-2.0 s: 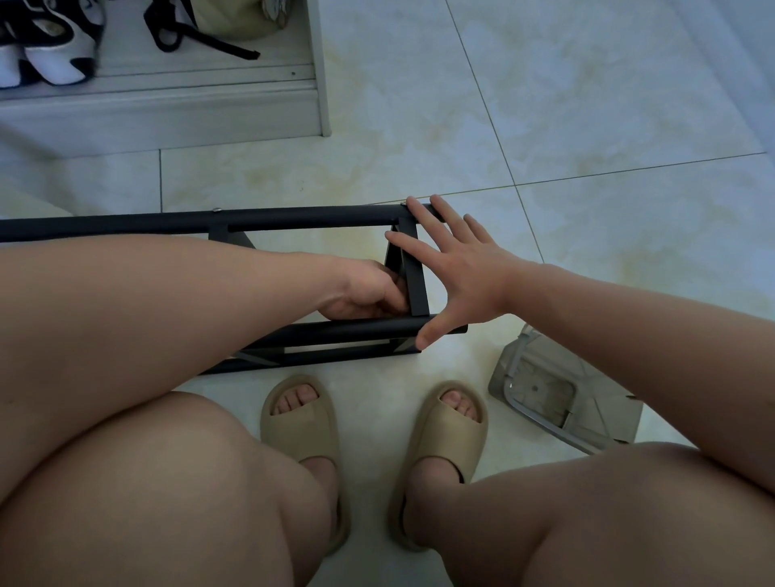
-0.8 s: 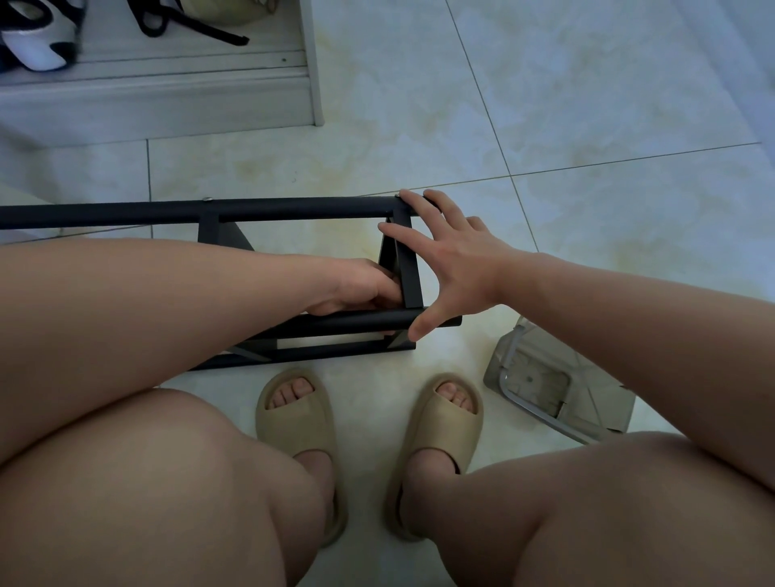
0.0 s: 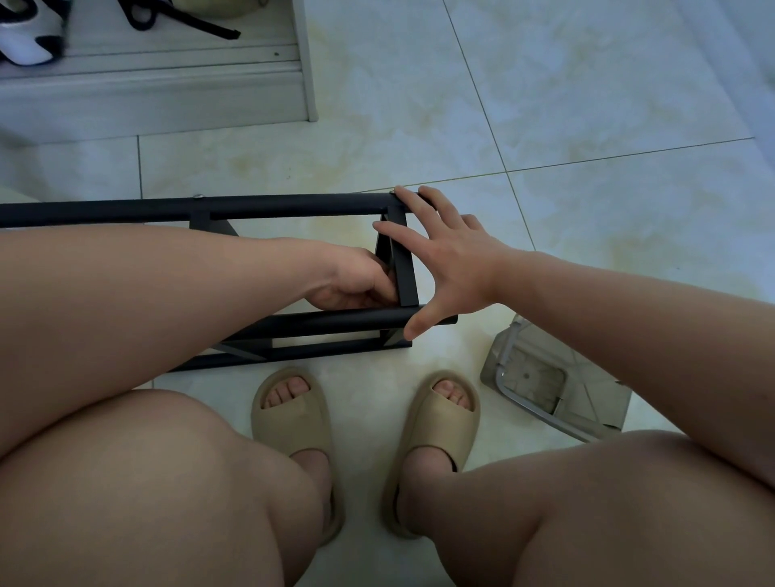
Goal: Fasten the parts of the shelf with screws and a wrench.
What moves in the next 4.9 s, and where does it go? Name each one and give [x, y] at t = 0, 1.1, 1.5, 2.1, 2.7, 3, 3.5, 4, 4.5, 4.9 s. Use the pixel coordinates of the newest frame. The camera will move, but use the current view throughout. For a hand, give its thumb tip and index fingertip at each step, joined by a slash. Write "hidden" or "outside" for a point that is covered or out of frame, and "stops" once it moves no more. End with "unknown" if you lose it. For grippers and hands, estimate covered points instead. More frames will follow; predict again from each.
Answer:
black metal shelf: [217, 228] [220, 232] [220, 212] [221, 232] [222, 240] [219, 222] [224, 216] [217, 219] [210, 213] [209, 213]

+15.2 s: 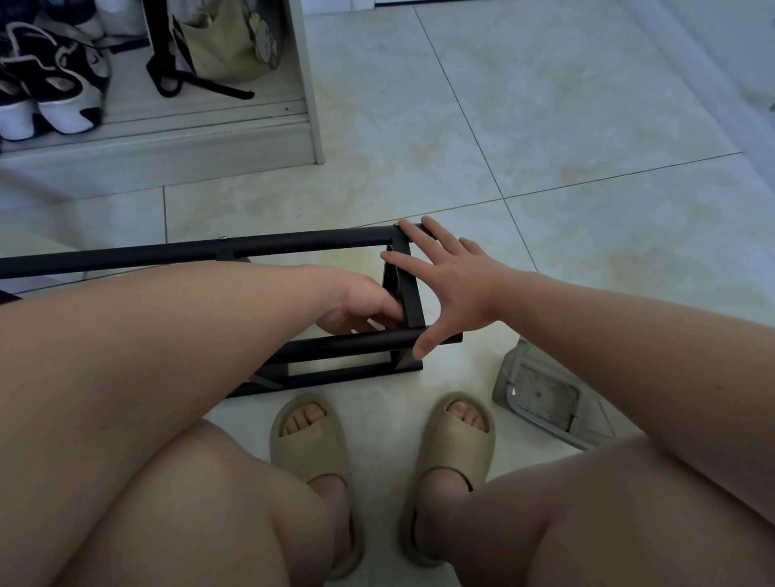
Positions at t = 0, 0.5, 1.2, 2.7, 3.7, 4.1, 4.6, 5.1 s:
black metal shelf: [231, 253] [231, 253] [232, 255] [230, 257] [231, 246] [240, 263] [256, 261] [256, 280]
left hand: [407, 328]/[416, 330] [406, 329]/[415, 330] [408, 330]/[416, 330] [406, 330]/[417, 332] [378, 337]/[330, 374] [344, 274]/[328, 264] [342, 195]/[330, 184] [328, 205]/[331, 197]
right hand: [410, 357]/[385, 250] [411, 357]/[386, 250] [410, 357]/[385, 250] [410, 356]/[386, 250] [413, 351]/[393, 271] [424, 307]/[411, 235] [386, 227]/[397, 164] [366, 221]/[377, 188]

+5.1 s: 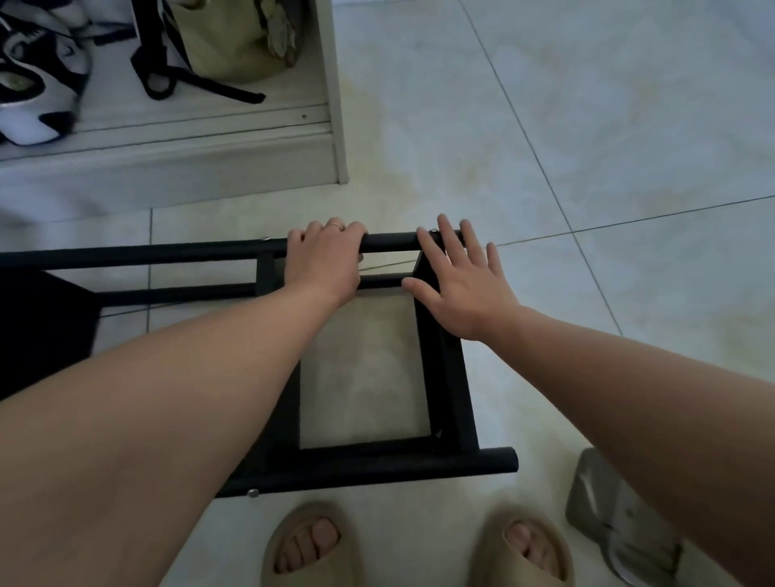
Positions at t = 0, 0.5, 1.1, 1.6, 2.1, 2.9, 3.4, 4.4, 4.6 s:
black metal shelf: [260, 321] [280, 307] [280, 307] [280, 307] [280, 307] [280, 307] [280, 307] [256, 321] [255, 322]
small silver wrench: hidden hidden [637, 537] [627, 515] [632, 515] hidden hidden hidden hidden
small silver screw: hidden hidden hidden hidden hidden [621, 537] [485, 475] [470, 467] [468, 466]
left hand: [354, 248]/[357, 237] [449, 314]/[441, 270] [612, 542]/[628, 507] [622, 573]/[600, 533] [625, 569]/[609, 523] [447, 447]/[429, 434] [452, 394]/[439, 408] [464, 411]/[441, 435] [464, 409]/[441, 433]
right hand: [406, 277]/[421, 228] [509, 368]/[514, 299] [670, 522]/[640, 493] [685, 547]/[663, 521] [719, 552]/[700, 544] [661, 559]/[639, 575] [503, 494]/[495, 494] [475, 478]/[476, 476] [472, 476]/[474, 476]

